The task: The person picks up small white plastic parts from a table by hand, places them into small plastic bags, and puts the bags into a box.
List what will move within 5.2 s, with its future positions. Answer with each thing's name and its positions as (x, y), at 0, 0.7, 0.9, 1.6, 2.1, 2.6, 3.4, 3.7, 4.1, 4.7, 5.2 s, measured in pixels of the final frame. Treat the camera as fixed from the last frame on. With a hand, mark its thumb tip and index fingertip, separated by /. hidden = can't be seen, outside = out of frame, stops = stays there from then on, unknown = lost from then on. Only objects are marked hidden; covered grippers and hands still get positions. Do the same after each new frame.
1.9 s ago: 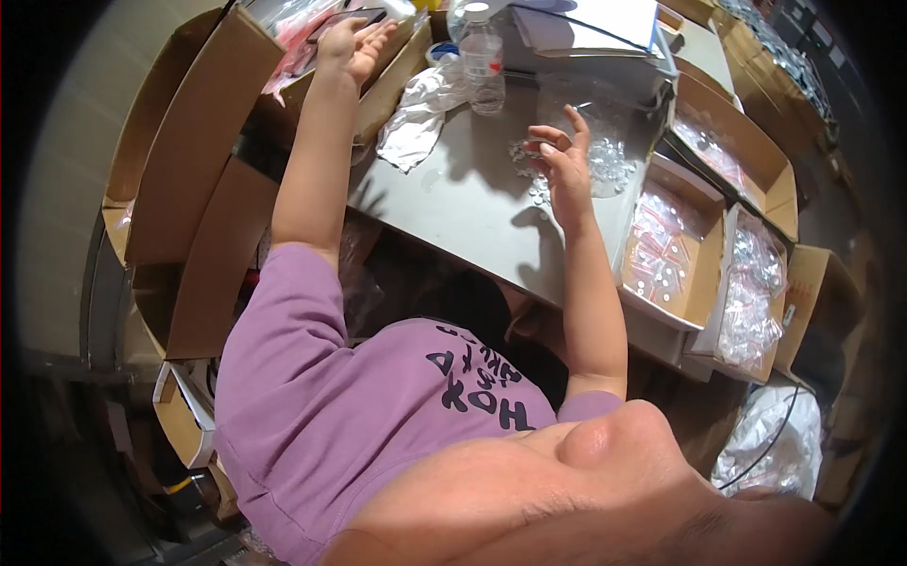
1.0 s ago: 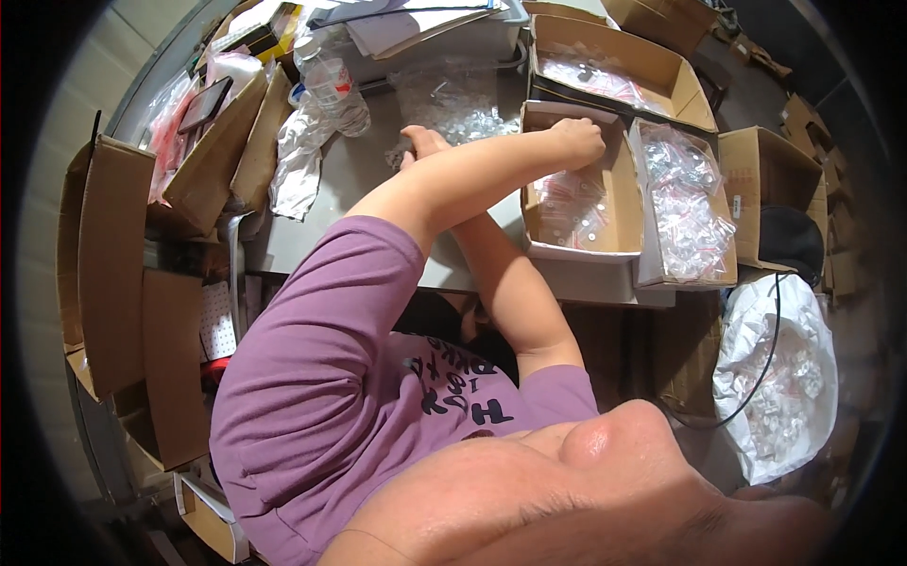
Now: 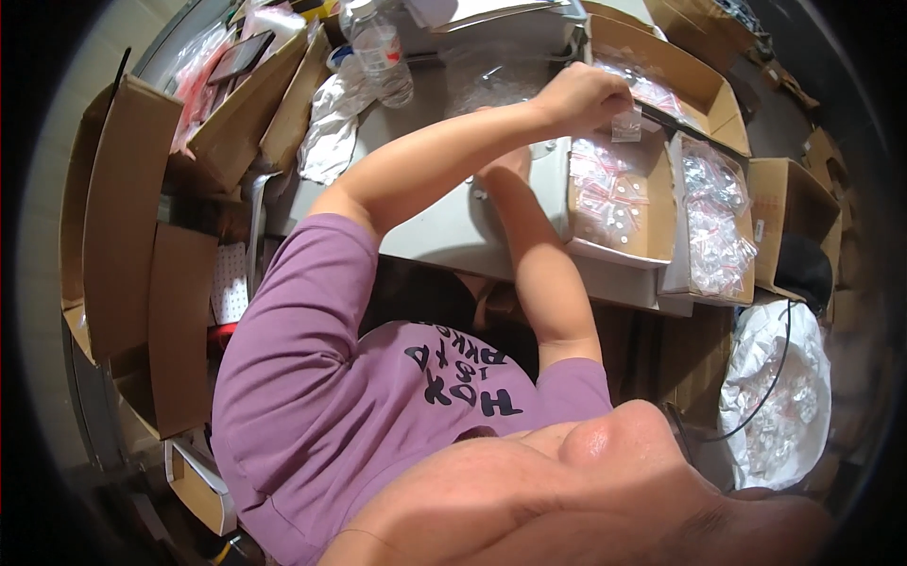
small clear zip bag: (626, 125) (430, 111) (432, 123) (448, 162) (460, 170) (478, 188) (470, 178) (454, 188) (471, 185) (574, 197) hidden
handful of small white plastic parts: hidden (491, 180) (488, 183) (488, 194) (494, 196) (521, 188) (455, 171) (453, 189) hidden hidden hidden
left hand: (623, 106)/(625, 99) (427, 111)/(429, 107) (431, 119)/(431, 118) (461, 180)/(445, 163) (465, 186)/(448, 175) (480, 207)/(471, 192) (481, 211)/(486, 195) (464, 224)/(476, 207) (467, 186)/(466, 177) (463, 187)/(463, 169) (215, 260)/(265, 251)
right hand: (464, 142)/(475, 122) (507, 174)/(496, 167) (500, 182)/(485, 174) (493, 201)/(486, 185) (490, 199)/(490, 189) (512, 189)/(508, 178) (471, 177)/(456, 158) (456, 211)/(454, 193) (474, 191)/(483, 183) (589, 201)/(593, 195) (646, 205)/(645, 186)

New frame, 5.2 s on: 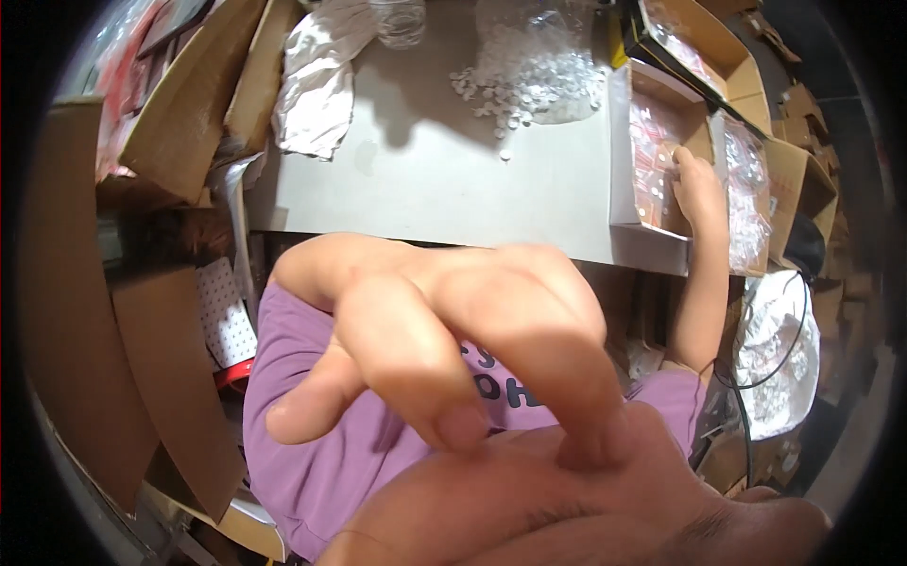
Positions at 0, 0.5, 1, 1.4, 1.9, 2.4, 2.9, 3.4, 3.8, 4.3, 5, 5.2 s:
small clear zip bag: hidden (672, 165) (494, 210) (487, 222) (491, 225) (494, 216) (524, 203) (534, 217) (554, 239) (564, 242) (564, 267) (573, 278)
handful of small white plastic parts: hidden hidden hidden (528, 152) (533, 164) (548, 178) (523, 201) (533, 217) (554, 239) (564, 245) (562, 271) (571, 282)
left hand: (308, 440)/(497, 456) (542, 281)/(567, 230) (485, 201)/(494, 189) (487, 202)/(477, 210) (492, 217)/(495, 206) (514, 216)/(500, 212) (548, 211)/(543, 199) (552, 242)/(550, 223) (556, 251)/(561, 220) (565, 248)/(563, 234) (582, 247)/(576, 247) (586, 253)/(583, 255)
right hand: (679, 175)/(679, 156) (678, 180)/(680, 161) (544, 151)/(539, 122) (547, 176)/(530, 145) (527, 171)/(527, 148) (543, 178)/(542, 170) (531, 207)/(521, 189) (558, 225)/(542, 209) (562, 258)/(571, 249) (581, 243)/(579, 236) (580, 257)/(579, 257) (592, 270)/(598, 275)

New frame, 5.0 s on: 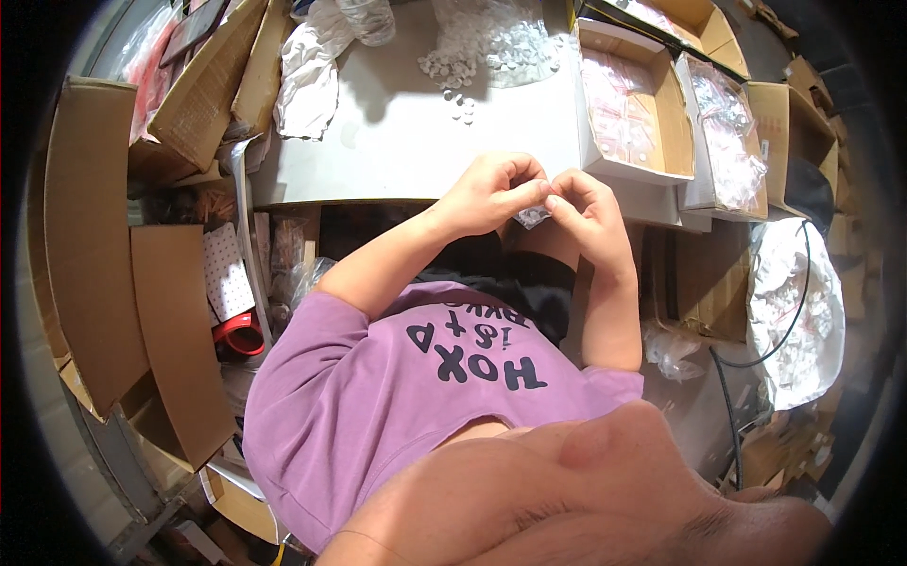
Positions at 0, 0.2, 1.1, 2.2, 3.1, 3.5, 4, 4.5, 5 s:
small clear zip bag: hidden hidden hidden (453, 161) (440, 175) (475, 177) (505, 159) (502, 154) (496, 154)
handful of small white plastic parts: hidden hidden (461, 110) (459, 109) (486, 136) (512, 133) (487, 149) (481, 145) (483, 154)
left hand: (546, 188)/(544, 192) (551, 194)/(551, 199) (502, 170)/(506, 166) (451, 156)/(450, 155) (446, 154)/(445, 158) (487, 163)/(476, 163) (525, 168)/(514, 155) (525, 168)/(532, 153) (529, 177)/(530, 160)
right hand: (547, 200)/(548, 202) (558, 209)/(568, 215) (619, 150)/(627, 132) (474, 125)/(463, 93) (496, 138)/(489, 130) (515, 141)/(506, 130) (512, 158)/(497, 146) (508, 150)/(491, 138) (509, 146)/(492, 132)

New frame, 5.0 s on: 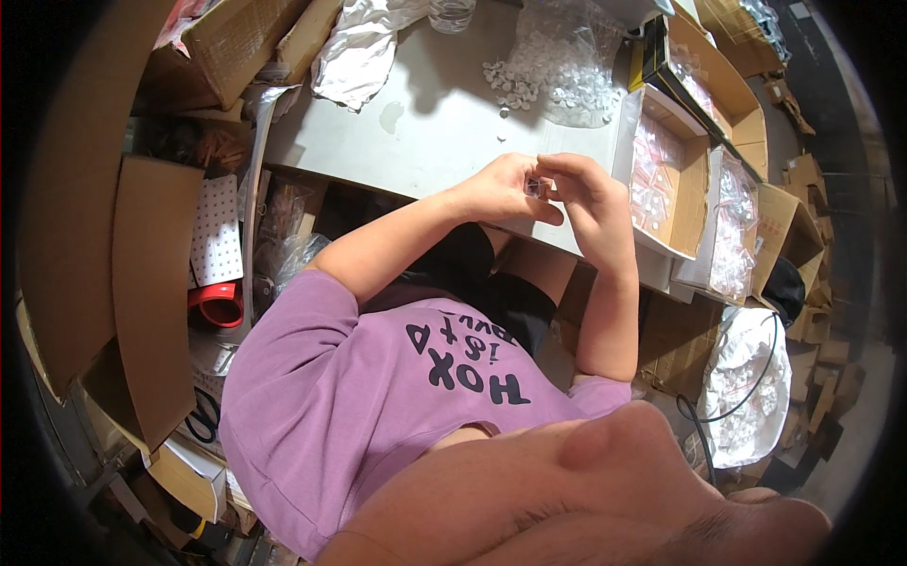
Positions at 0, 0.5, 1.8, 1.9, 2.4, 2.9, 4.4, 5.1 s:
small clear zip bag: hidden hidden (638, 192) (644, 193) (552, 181) (509, 197) (505, 192) (535, 183)
handful of small white plastic parts: hidden hidden hidden hidden hidden (526, 104) (554, 156) (533, 177)
left hand: (558, 218)/(563, 201) (551, 205)/(559, 178) (551, 217)/(560, 185) (548, 215)/(556, 180) (549, 192)/(550, 178) (505, 184)/(513, 179) (530, 199)/(519, 184) (547, 201)/(549, 186)
right hand: (555, 187)/(547, 168) (554, 212)/(564, 204) (636, 184)/(643, 177) (640, 188)/(646, 180) (566, 188)/(562, 166) (542, 117)/(527, 83) (553, 155)/(555, 149) (549, 186)/(542, 169)

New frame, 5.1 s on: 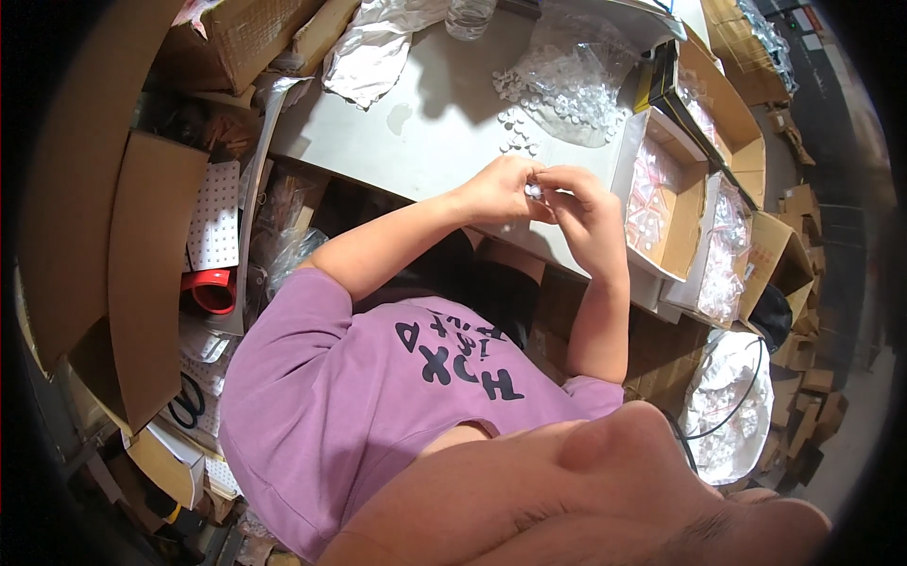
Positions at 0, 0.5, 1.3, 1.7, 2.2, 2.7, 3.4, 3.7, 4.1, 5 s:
small clear zip bag: (534, 195) (553, 212) (693, 258) hidden hidden hidden hidden hidden hidden hidden
small clear zip bag: hidden hidden hidden hidden (636, 213) (640, 204) (517, 183) (504, 189) (491, 197) (505, 186)
handful of small white plastic parts: (533, 190) (552, 210) (692, 258) hidden hidden hidden hidden hidden hidden hidden
handful of small white plastic parts: hidden hidden hidden hidden hidden (524, 141) (524, 141) (532, 143) (534, 145) (545, 172)
left hand: (544, 214)/(547, 199) (559, 227)/(561, 208) (535, 215)/(537, 197) (524, 212)/(527, 190) (523, 214)/(523, 197) (525, 212)/(526, 195) (516, 174)/(524, 169) (505, 174)/(510, 169) (501, 184)/(498, 184) (526, 198)/(508, 184)
right hand: (548, 199)/(542, 182) (553, 224)/(560, 217) (696, 266)/(700, 262) (638, 224)/(646, 210) (630, 221)/(635, 218) (648, 208)/(651, 207) (560, 182)/(560, 171) (533, 151)/(532, 125) (529, 147)/(532, 132) (546, 174)/(544, 168)

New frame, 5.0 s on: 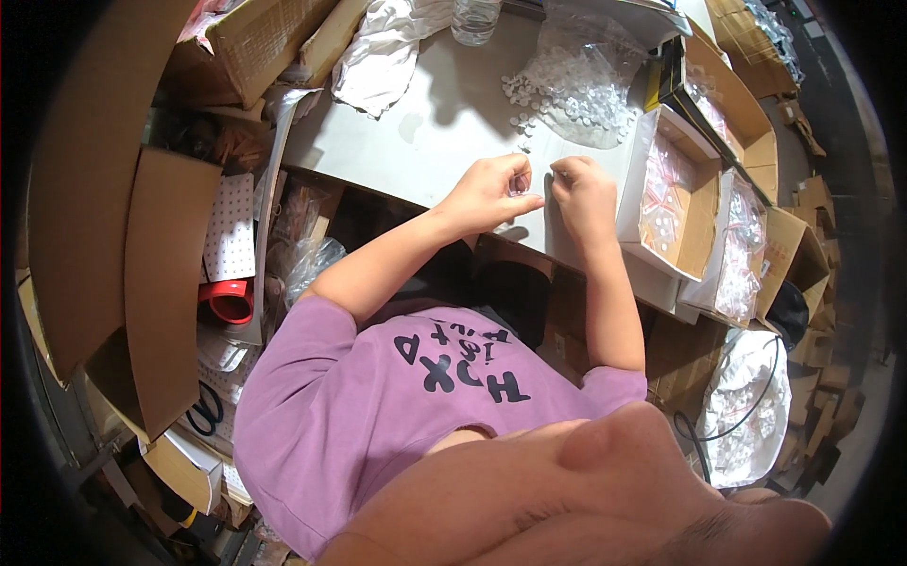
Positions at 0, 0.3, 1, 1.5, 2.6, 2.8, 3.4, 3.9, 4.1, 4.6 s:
small clear zip bag: (519, 191) (536, 194) (538, 217) (567, 220) hidden hidden hidden hidden hidden hidden
small clear zip bag: hidden hidden hidden hidden hidden (653, 215) (671, 210) (550, 216) (517, 204) (504, 201)
handful of small white plastic parts: (558, 175) (541, 191) (539, 218) hidden hidden hidden hidden hidden hidden hidden
handful of small white plastic parts: hidden hidden hidden (523, 131) (523, 131) (523, 131) (523, 131) (523, 131) (523, 131) (522, 152)
left hand: (540, 202)/(521, 189) (554, 210)/(565, 192) (552, 257)/(555, 231) (564, 217)/(563, 211) (552, 211)/(551, 195) (549, 213)/(548, 196) (555, 217)/(555, 198) (539, 213)/(549, 199) (515, 198)/(522, 192) (512, 202)/(511, 197)
right hand: (559, 178)/(557, 171) (547, 196)/(542, 181) (549, 237)/(554, 226) (573, 226)/(581, 219) (654, 226)/(665, 214) (651, 224)/(658, 219) (673, 211)/(680, 199) (561, 214)/(571, 196) (541, 172)/(543, 153) (523, 158)/(520, 147)

